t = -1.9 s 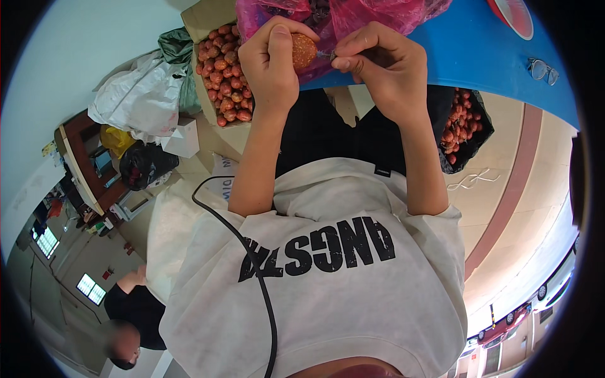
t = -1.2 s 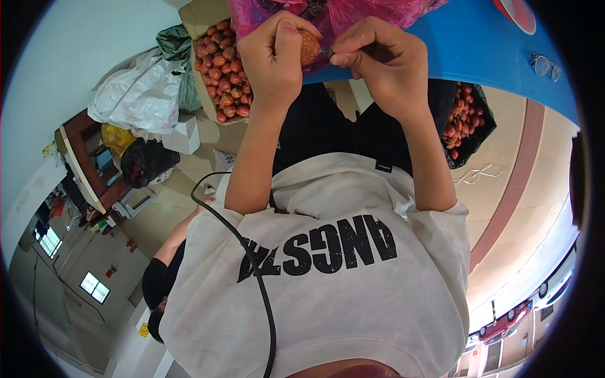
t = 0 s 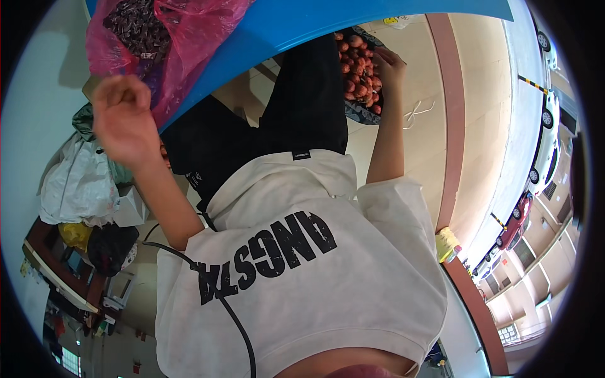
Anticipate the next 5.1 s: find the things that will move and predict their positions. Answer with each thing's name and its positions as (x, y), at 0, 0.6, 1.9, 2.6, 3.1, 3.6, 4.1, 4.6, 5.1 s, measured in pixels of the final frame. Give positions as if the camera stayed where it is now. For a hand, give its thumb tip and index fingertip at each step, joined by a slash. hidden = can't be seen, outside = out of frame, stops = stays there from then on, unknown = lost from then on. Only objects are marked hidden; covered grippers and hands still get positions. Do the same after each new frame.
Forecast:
speckled red-orange artificial fruit: hidden hidden (107, 132) (141, 67) (135, 79) (120, 93) (114, 80) (127, 78) (137, 81)
small dark stem piece: hidden hidden (217, 5) outside outside (181, 7) (150, 65) (149, 69) (159, 76)
left hand: (97, 107)/(118, 77) (149, 145)/(143, 145) (123, 136)/(91, 118) (155, 82)/(136, 57) (153, 79)/(134, 59) (128, 66)/(122, 64) (86, 74)/(115, 51) (99, 68)/(132, 56) (113, 69)/(142, 59)
right hand: (378, 58)/(377, 53) (383, 34)/(372, 26) (208, 19)/(195, 8) outside outside (193, 16)/outside (162, 72)/(159, 55) (160, 77)/(156, 65) (167, 77)/(164, 71)

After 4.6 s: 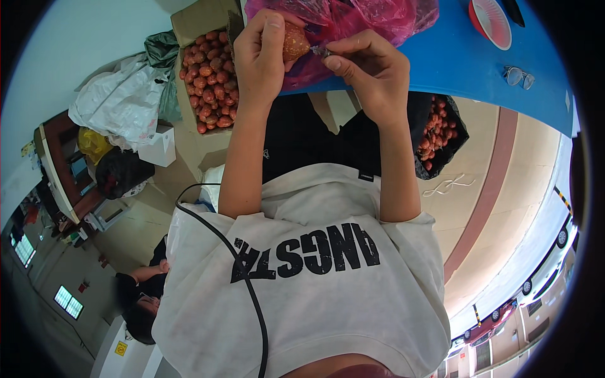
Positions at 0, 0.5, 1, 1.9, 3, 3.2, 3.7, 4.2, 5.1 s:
speckled red-orange artificial fruit: (292, 42) (297, 51) (300, 52) (294, 51) (291, 49) (290, 50) (291, 55) (297, 61) (450, 118)
small dark stem piece: (321, 51) (322, 61) (324, 60) (315, 60) (311, 57) (318, 57) (312, 64) (312, 69) hidden
left hand: (275, 15)/(303, 26) (286, 25)/(308, 35) (282, 29)/(310, 38) (276, 23)/(289, 40) (266, 28)/(282, 38) (271, 26)/(291, 37) (276, 28)/(301, 40) (287, 31)/(306, 48) (139, 69)/(154, 54)
right hand: (326, 64)/(331, 52) (328, 67)/(330, 60) (328, 64)/(330, 57) (324, 65)/(326, 62) (310, 68)/(313, 53) (314, 58)/(322, 44) (315, 72)/(324, 84) (313, 76)/(320, 81) (447, 133)/(448, 130)

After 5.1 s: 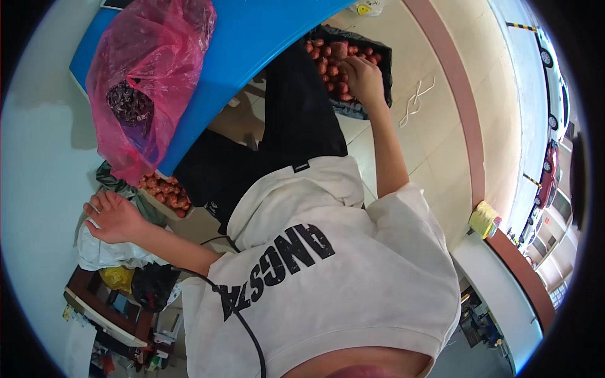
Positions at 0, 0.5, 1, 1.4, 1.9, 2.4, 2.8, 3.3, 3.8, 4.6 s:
speckled red-orange artificial fruit: hidden hidden hidden hidden (110, 181) (135, 139) (138, 133) (135, 139) (130, 143) (136, 131)
small dark stem piece: hidden hidden hidden hidden hidden hidden (166, 68) outside outside (155, 107)
left hand: (85, 220)/(85, 206) (152, 185)/(154, 180) (183, 171)/(181, 175) (158, 185)/(157, 186) (104, 203)/(91, 166) (123, 151)/(129, 114) (131, 143)/(118, 117) (121, 155)/(125, 125) (112, 161)/(122, 130) (108, 140)/(129, 112)
right hand: (347, 65)/(346, 61) (346, 64)/(348, 67) (174, 94)/(163, 92) (180, 84)/(168, 78) (174, 79)/(163, 78) (166, 80)/(157, 74) (174, 73)/(163, 63) outside outside (154, 100)/(153, 91)

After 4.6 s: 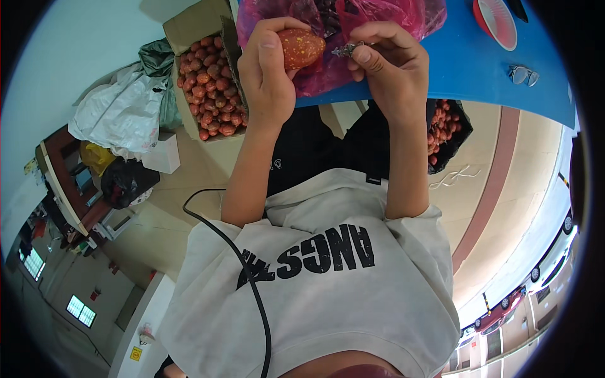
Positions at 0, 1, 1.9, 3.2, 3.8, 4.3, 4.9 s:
speckled red-orange artificial fruit: (299, 49) (304, 65) (310, 67) hidden hidden hidden hidden
small dark stem piece: (345, 50) (334, 69) (334, 75) hidden hidden hidden hidden
left hand: (263, 31)/(302, 26) (281, 48)/(315, 45) (289, 41)/(314, 52) (178, 96)/(175, 90) (245, 109)/(240, 107) (240, 105)/(231, 99) (265, 140)/(227, 116)
right hand: (352, 46)/(355, 37) (336, 66)/(340, 63) (333, 73)/(339, 72) (450, 118)/(453, 115) (411, 78)/(408, 66) (364, 57)/(357, 46) (506, 45)/(507, 39)

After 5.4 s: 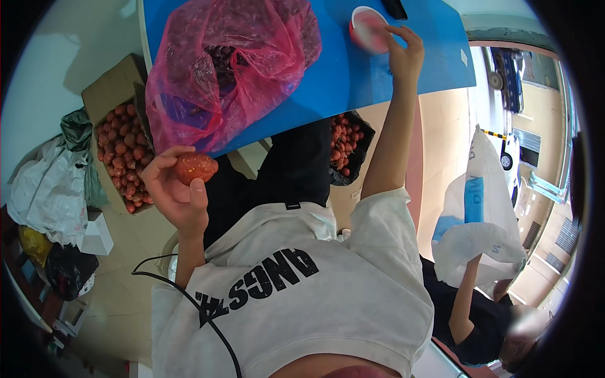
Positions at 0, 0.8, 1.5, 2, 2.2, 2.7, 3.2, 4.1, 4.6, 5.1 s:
speckled red-orange artificial fruit: (196, 168) (202, 108) (200, 112) (205, 117) (204, 118) (205, 119) (203, 117) (203, 116) (208, 129) (218, 149)
small dark stem piece: (325, 45) (231, 102) (226, 113) (228, 118) (224, 119) (225, 121) (222, 120) (219, 119) (225, 129) (245, 160)
left hand: (199, 178)/(174, 154) (181, 96)/(205, 88) (184, 98)/(204, 95) (191, 103)/(209, 103) (190, 105)/(210, 104) (189, 106)/(210, 105) (185, 108)/(207, 106) (187, 105)/(205, 104) (195, 115)/(214, 111) (192, 139)/(225, 124)
right hand: (384, 32)/(387, 31) (240, 96)/(240, 90) (230, 108)/(237, 108) (226, 119)/(237, 117) (223, 117)/(234, 115) (225, 123)/(235, 121) (222, 124)/(233, 121) (219, 123)/(229, 122) (223, 130)/(232, 129) (243, 166)/(249, 150)

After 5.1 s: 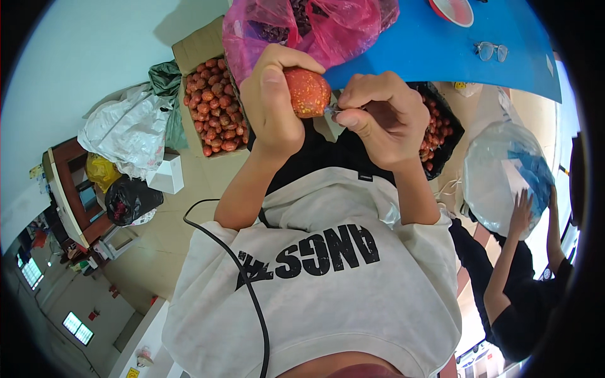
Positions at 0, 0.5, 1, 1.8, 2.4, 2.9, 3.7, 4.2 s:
speckled red-orange artificial fruit: (305, 92) (296, 95) (312, 95) (314, 99) (310, 93) (440, 150) hidden hidden
small dark stem piece: (334, 111) (328, 112) (335, 114) (330, 116) (330, 104) (445, 161) hidden hidden
left hand: (277, 72)/(318, 69) (266, 72)/(307, 70) (299, 74)/(322, 75) (301, 71)/(323, 89) (300, 72)/(322, 80) (325, 113)/(339, 100) (242, 126)/(237, 125) (258, 130)/(248, 128)
right hand: (330, 117)/(341, 100) (334, 110)/(344, 101) (335, 124)/(351, 130) (343, 115)/(347, 119) (333, 116)/(343, 109) (439, 162)/(443, 159) (361, 41)/(359, 34) (309, 48)/(295, 37)

